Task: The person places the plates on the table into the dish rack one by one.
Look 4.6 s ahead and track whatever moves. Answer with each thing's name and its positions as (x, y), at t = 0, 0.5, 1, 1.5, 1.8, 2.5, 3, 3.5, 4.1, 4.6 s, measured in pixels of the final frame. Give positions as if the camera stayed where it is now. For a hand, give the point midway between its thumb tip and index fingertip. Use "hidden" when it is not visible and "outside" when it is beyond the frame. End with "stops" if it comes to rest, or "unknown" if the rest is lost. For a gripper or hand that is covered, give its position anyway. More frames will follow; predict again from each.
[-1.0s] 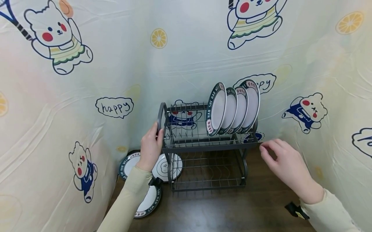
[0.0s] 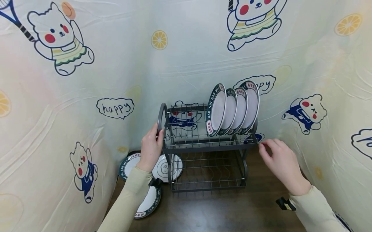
left hand: (158, 128) (157, 128) (157, 128) (156, 129) (155, 131) (143, 148) (137, 164) (127, 179) (118, 197) (117, 200)
right hand: (256, 146) (255, 134) (250, 129) stops

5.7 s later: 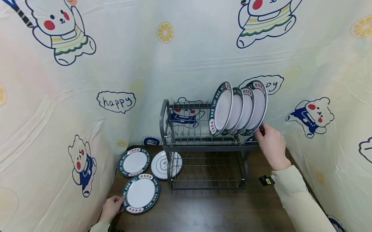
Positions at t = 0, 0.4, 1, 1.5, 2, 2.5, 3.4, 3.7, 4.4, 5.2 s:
white plate with green lettered rim: (141, 193) (141, 193) (141, 193) (141, 193) (141, 193) (137, 191) (135, 183) (133, 181) (130, 174) hidden
left hand: (117, 201) (118, 201) (118, 200) (118, 198) (117, 198) (114, 197) (112, 193) (111, 191) (106, 184) unknown

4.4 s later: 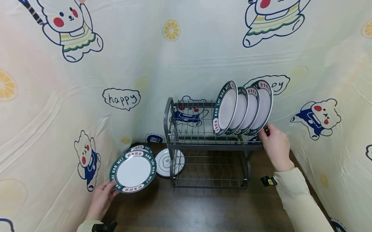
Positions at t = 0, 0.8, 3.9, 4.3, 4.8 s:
white plate with green lettered rim: (133, 171) hidden (151, 150) (154, 151) (157, 150)

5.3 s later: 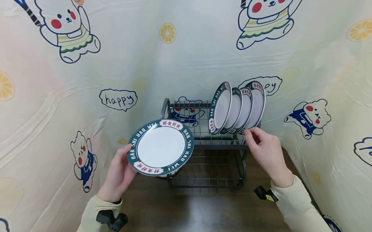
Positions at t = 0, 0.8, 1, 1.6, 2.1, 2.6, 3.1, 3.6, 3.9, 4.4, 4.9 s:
white plate with green lettered rim: (160, 147) (174, 146) (177, 146) (185, 147) (189, 147) (195, 141) (205, 124) (208, 114) (209, 110) (209, 101) (208, 108)
left hand: (129, 142) (142, 141) (146, 141) (153, 141) (159, 141) (161, 135) (150, 123) (156, 120) stops
right hand: (241, 135) (216, 144) (213, 145) (210, 148) (210, 148) (215, 138) (221, 120) (223, 106) (221, 101) (217, 92) (215, 94)

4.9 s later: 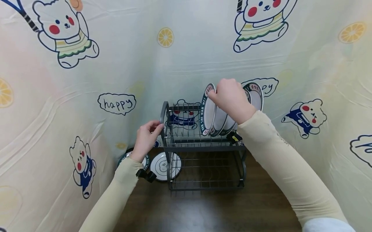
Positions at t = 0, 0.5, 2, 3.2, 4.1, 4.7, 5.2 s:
right hand: (214, 96) (210, 99) (213, 95) (241, 102) (263, 117) (251, 130) (250, 130)

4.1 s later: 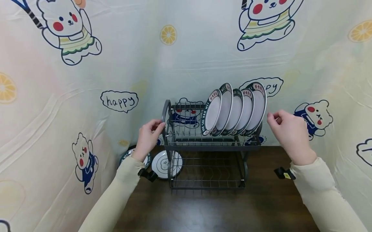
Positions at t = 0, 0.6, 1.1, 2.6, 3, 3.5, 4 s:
left hand: (159, 124) (159, 123) (157, 123) (143, 174) (145, 173) (146, 172) (149, 173)
right hand: (265, 118) (253, 130) stops

